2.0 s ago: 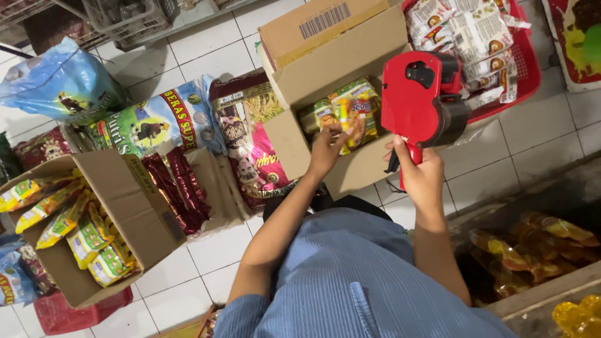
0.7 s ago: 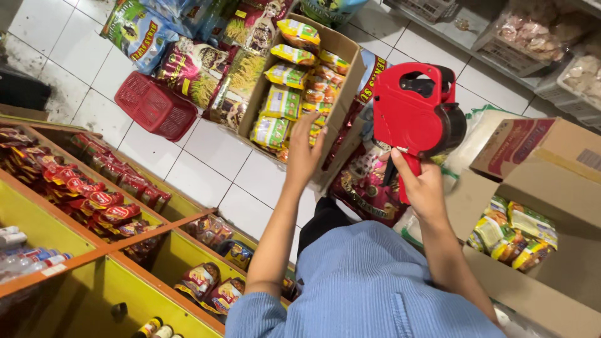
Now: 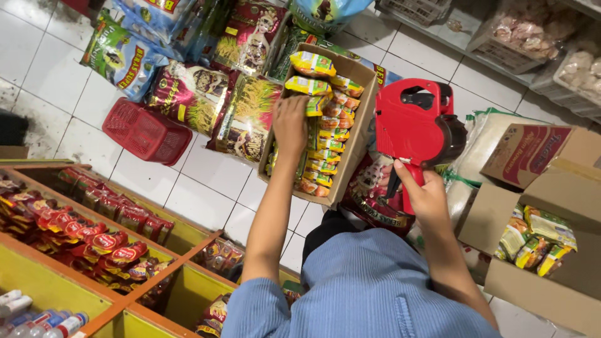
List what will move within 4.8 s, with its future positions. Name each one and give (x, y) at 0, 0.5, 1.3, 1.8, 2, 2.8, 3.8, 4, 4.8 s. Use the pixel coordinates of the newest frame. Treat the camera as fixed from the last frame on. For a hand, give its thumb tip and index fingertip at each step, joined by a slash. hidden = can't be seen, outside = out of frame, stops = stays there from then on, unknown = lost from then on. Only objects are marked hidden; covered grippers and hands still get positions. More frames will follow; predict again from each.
red price label gun: (415, 123) (467, 119) (558, 200) (569, 238) (589, 276) outside (521, 174) (459, 158) (386, 137)
yellow instant noodle packet: (308, 105) (383, 160) (449, 155) (490, 173) (507, 178) (567, 255) (570, 274) stops
yellow instant noodle packet: (289, 131) (289, 131) (289, 131) (289, 131) (289, 131) (289, 131) (289, 131) (289, 131) (293, 145)
left hand: (299, 111)/(306, 96) (371, 162)/(368, 161) (445, 173)/(439, 165) (516, 202)/(508, 194) (537, 207)/(527, 199) outside/(597, 267) (457, 214)/(453, 188) (396, 197)/(388, 175) (299, 154)/(300, 133)
right hand: (399, 165)/(391, 167) (418, 168)/(426, 149) (514, 230)/(515, 224) (542, 269)/(548, 263) (569, 307)/(569, 299) outside (490, 222)/(478, 217) (439, 207)/(427, 206) (374, 181)/(365, 184)

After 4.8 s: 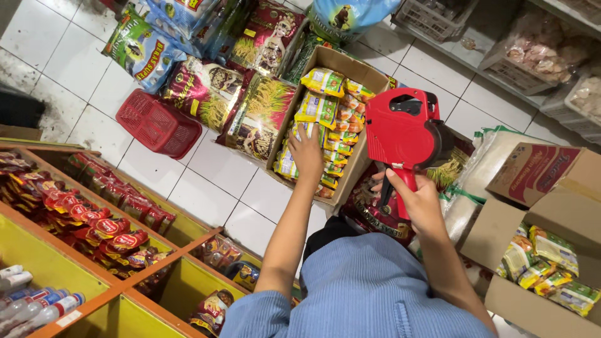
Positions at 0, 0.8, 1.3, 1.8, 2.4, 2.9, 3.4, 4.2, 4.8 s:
red price label gun: (406, 130) (506, 136) outside (588, 243) outside outside outside (567, 179) (469, 130)
yellow instant noodle packet: (307, 136) (418, 173) (493, 195) (521, 175) (585, 211) outside outside hidden hidden
left hand: (313, 146)/(315, 125) (391, 154)/(398, 149) (464, 192)/(459, 186) (493, 180)/(484, 185) (563, 222)/(554, 212) (579, 242)/(564, 233) (599, 289)/(593, 273) (475, 195)/(475, 185) (349, 129)/(346, 105)
right hand: (390, 172)/(380, 176) (460, 184)/(467, 168) (535, 211)/(539, 204) (546, 266)/(545, 264) (574, 285)/(577, 283) outside outside (534, 221)/(515, 217) (445, 172)/(434, 170)

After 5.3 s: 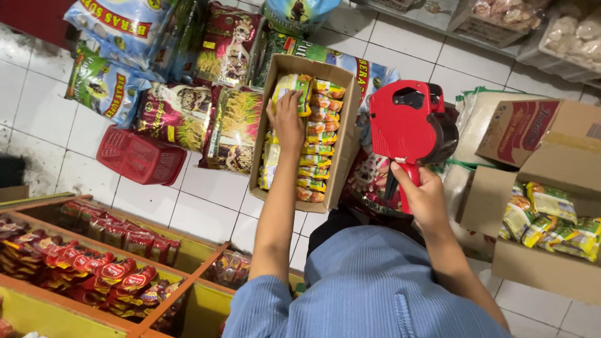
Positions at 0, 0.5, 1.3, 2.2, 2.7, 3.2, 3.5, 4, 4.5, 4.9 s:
red price label gun: (410, 123) (451, 126) (543, 156) (600, 214) (525, 206) outside outside outside outside (547, 194)
yellow instant noodle packet: (292, 93) (356, 160) (456, 205) (484, 165) (488, 161) (530, 183) (575, 224) outside stops
left hand: (291, 111)/(298, 90) (331, 159)/(333, 146) (421, 173)/(434, 169) (463, 176)/(457, 157) (476, 179)/(465, 165) (517, 190)/(505, 170) (556, 226)/(543, 207) outside (548, 236)/(546, 222) (480, 209)/(481, 197)
right hand: (396, 167)/(389, 167) (412, 178)/(418, 163) (492, 200)/(488, 191) (542, 242)/(538, 237) (503, 248)/(505, 239) (592, 277)/(589, 269) outside outside outside/(589, 258) (526, 240)/(517, 233)

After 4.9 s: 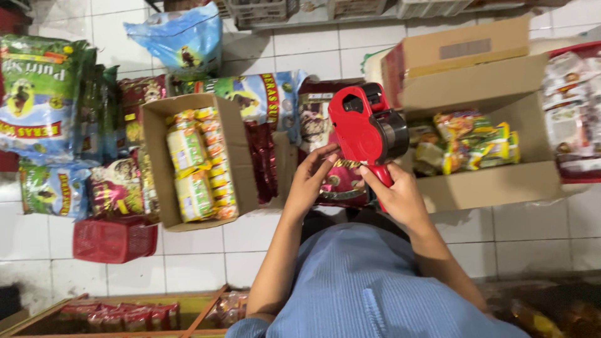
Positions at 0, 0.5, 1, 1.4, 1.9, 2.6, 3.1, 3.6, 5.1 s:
red price label gun: (365, 125) (264, 123) (235, 130) (252, 125) (246, 122) (327, 103) (335, 152) (390, 164) (301, 125)
yellow instant noodle packet: (188, 147) (188, 147) (177, 135) (181, 138) (233, 188) (251, 158) (278, 142) (332, 120) hidden
left hand: (331, 160)/(336, 149) (226, 171)/(217, 160) (214, 148)/(183, 127) (179, 154)/(172, 150) (205, 177)/(216, 170) (233, 172)/(233, 156) (277, 153)/(269, 137) (323, 139)/(310, 123) (266, 187)/(262, 170)
right hand: (364, 171)/(363, 167) (266, 167)/(267, 167) (243, 172)/(245, 172) (258, 166)/(259, 166) (258, 175)/(257, 164) (311, 154)/(312, 152) (328, 193)/(331, 180) (391, 208)/(393, 198) (314, 170)/(307, 169)

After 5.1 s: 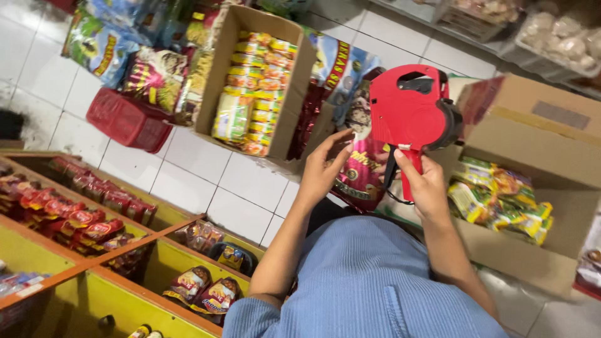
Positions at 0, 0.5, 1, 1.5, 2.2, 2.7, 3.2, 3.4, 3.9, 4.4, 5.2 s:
red price label gun: (412, 108) (309, 87) (302, 83) (325, 74) (437, 98) (491, 119) (458, 148) (445, 159) outside outside (325, 65)
yellow instant noodle packet: (232, 116) (232, 116) (240, 104) (276, 137) (353, 122) (357, 109) (388, 124) (416, 115) (469, 177) (480, 195) (480, 195)
left hand: (350, 147)/(350, 130) (243, 122)/(241, 93) (247, 113)/(234, 95) (251, 131)/(255, 113) (327, 131)/(327, 118) (337, 118)/(332, 102) (393, 127)/(390, 111) (415, 129)/(411, 114) (476, 183)/(465, 167) (463, 182)/(466, 172) (272, 112)/(271, 103)
right hand: (400, 155)/(390, 151) (306, 132)/(303, 132) (294, 125)/(292, 128) (299, 128)/(305, 118) (381, 127)/(392, 124) (431, 151)/(436, 143) (428, 183)/(434, 177) (433, 198)/(440, 196) (555, 249)/(555, 244) (540, 213)/(545, 207) (313, 109)/(310, 107)

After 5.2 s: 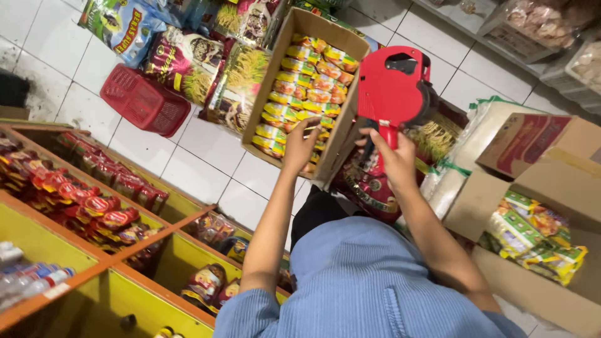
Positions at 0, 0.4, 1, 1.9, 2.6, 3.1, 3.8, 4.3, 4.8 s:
red price label gun: (394, 88) (381, 78) (388, 68) (359, 72) (395, 78) (424, 138) (524, 208) outside outside
yellow instant noodle packet: (321, 109) (331, 97) (321, 102) (317, 134) stops
yellow instant noodle packet: (330, 84) (330, 84) (330, 84) (325, 74) (317, 83) (380, 96) (485, 131) outside outside
left hand: (320, 127)/(319, 118) (325, 106)/(330, 91) (310, 107)/(311, 108) (328, 86)/(329, 83) (290, 92)/(286, 100) (352, 105)/(347, 114) (445, 131)/(436, 141) (600, 240)/(586, 234) outside
right hand: (375, 133)/(370, 129) (358, 109)/(359, 104) (361, 103)/(357, 100) (334, 104)/(332, 102) (367, 118)/(361, 117) (397, 177)/(403, 165) (491, 243)/(500, 235) outside outside

